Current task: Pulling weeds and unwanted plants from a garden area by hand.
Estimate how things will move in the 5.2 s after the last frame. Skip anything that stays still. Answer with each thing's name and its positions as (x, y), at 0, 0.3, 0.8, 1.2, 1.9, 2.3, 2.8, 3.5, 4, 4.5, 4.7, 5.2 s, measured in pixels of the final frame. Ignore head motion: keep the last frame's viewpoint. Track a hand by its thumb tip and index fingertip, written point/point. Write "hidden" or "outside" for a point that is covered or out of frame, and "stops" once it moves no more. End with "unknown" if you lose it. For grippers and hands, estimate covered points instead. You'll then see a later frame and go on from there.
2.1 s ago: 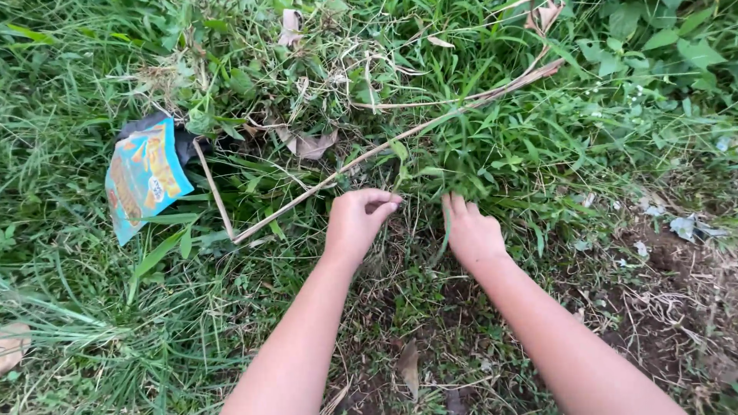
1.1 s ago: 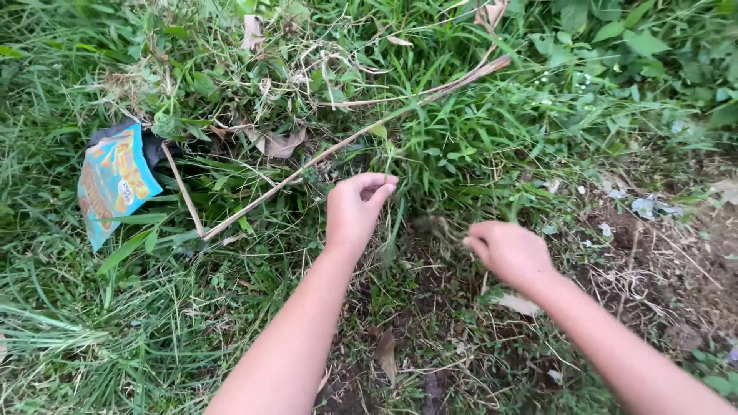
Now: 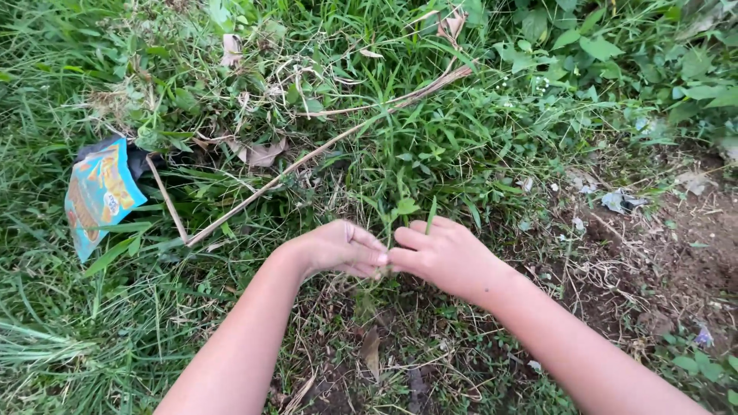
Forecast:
bunch of leafy green weeds: (390, 236) (382, 249) (370, 232) (360, 214) (365, 205) (378, 216) (410, 227) (424, 204) (450, 165) (441, 185) (441, 184) (438, 196)
left hand: (382, 259)/(386, 260) (384, 275)/(387, 279) (369, 249)/(369, 251) (369, 231)/(369, 231) (372, 221)/(370, 220) (387, 235)/(387, 233) (409, 246)/(411, 241) (425, 233)/(420, 223) (448, 188)/(443, 184) (437, 204)/(432, 197) (439, 203)/(432, 195) (437, 210)/(430, 202)
right hand: (399, 273)/(398, 257) (397, 279)/(395, 265) (432, 207)/(416, 204) (406, 177)/(398, 163) (459, 223)/(460, 223) (497, 283)/(506, 286) (420, 259)/(424, 247) (447, 217)/(451, 200) (480, 206)/(464, 204) (490, 191)/(483, 166) (485, 187)/(479, 171) (492, 183)/(493, 171)

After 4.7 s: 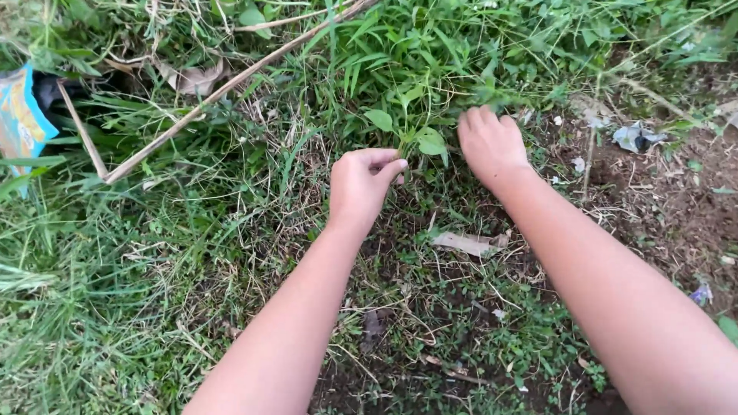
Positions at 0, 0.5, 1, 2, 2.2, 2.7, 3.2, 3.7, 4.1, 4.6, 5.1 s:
bunch of leafy green weeds: (407, 139) (404, 154) (404, 127) (377, 111) (383, 149) (368, 153) (277, 108) (285, 115) (294, 110) (388, 163) (375, 181)
left hand: (403, 164)/(397, 153) (402, 172)/(396, 162) (400, 151)/(396, 140) (372, 147)/(372, 135) (378, 176)/(380, 169) (360, 179)/(364, 180) (293, 132)/(298, 123) (304, 137)/(310, 130) (304, 132)/(309, 124) (385, 181)/(394, 180) (373, 214)/(382, 224)
right hand: (475, 139)/(470, 117) (487, 132)/(490, 117) (463, 134)/(467, 137) (399, 296)/(404, 302) (416, 174)/(416, 168) (422, 165)/(423, 154) (410, 128)/(389, 99) (417, 119)/(413, 115) (443, 153)/(451, 150) (403, 216)/(396, 209) (376, 220)/(381, 204)

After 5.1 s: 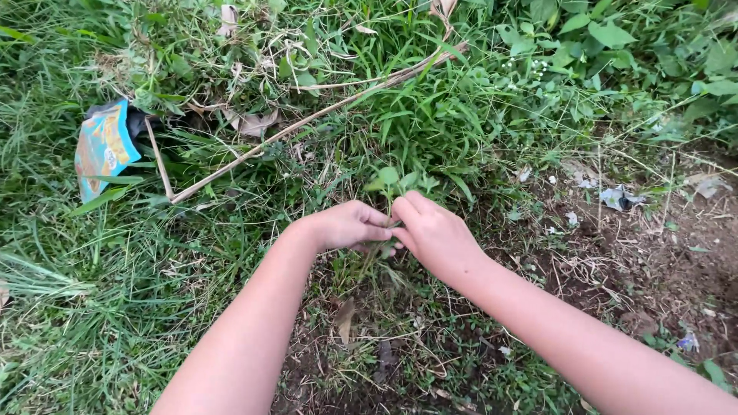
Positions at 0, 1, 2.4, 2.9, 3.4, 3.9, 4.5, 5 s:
bunch of leafy green weeds: (395, 202) (391, 171) (413, 186) (403, 182) (344, 154) (376, 155) stops
left hand: (390, 231)/(397, 241) (391, 188)/(400, 182) (403, 206)/(414, 203) (404, 208)/(405, 220) (356, 171)/(359, 176) (385, 171)/(388, 170) (380, 173)/(383, 175) (380, 172)/(380, 175)
right hand: (395, 232)/(401, 218) (447, 155)/(450, 150) (407, 237)/(411, 226) (401, 216)/(403, 188) (412, 227)/(399, 203) (436, 167)/(429, 137) (431, 183)/(443, 188) (428, 180)/(434, 200)

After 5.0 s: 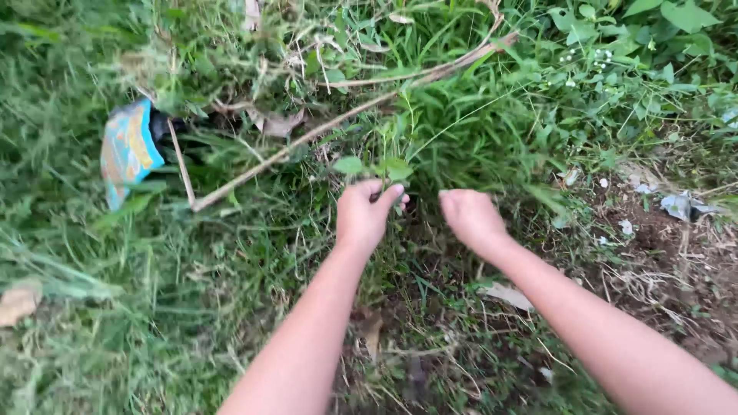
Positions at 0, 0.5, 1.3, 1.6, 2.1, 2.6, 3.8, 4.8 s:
bunch of leafy green weeds: (389, 167) (429, 192) (416, 220) (400, 174) (415, 180) (410, 177) (447, 233) (183, 161)
left hand: (399, 184)/(399, 186) (430, 211)/(432, 218) (428, 250)/(430, 261) (407, 192)/(419, 189) (420, 204)/(431, 199) (414, 199)/(423, 205) (437, 256)/(442, 260) (219, 190)/(217, 196)
right hand: (449, 190)/(455, 210) (440, 347)/(463, 343) (454, 259)/(441, 227) (480, 234)/(470, 218) (503, 162)/(506, 130) (494, 198)/(495, 197) (479, 276)/(462, 269) (455, 261)/(408, 250)

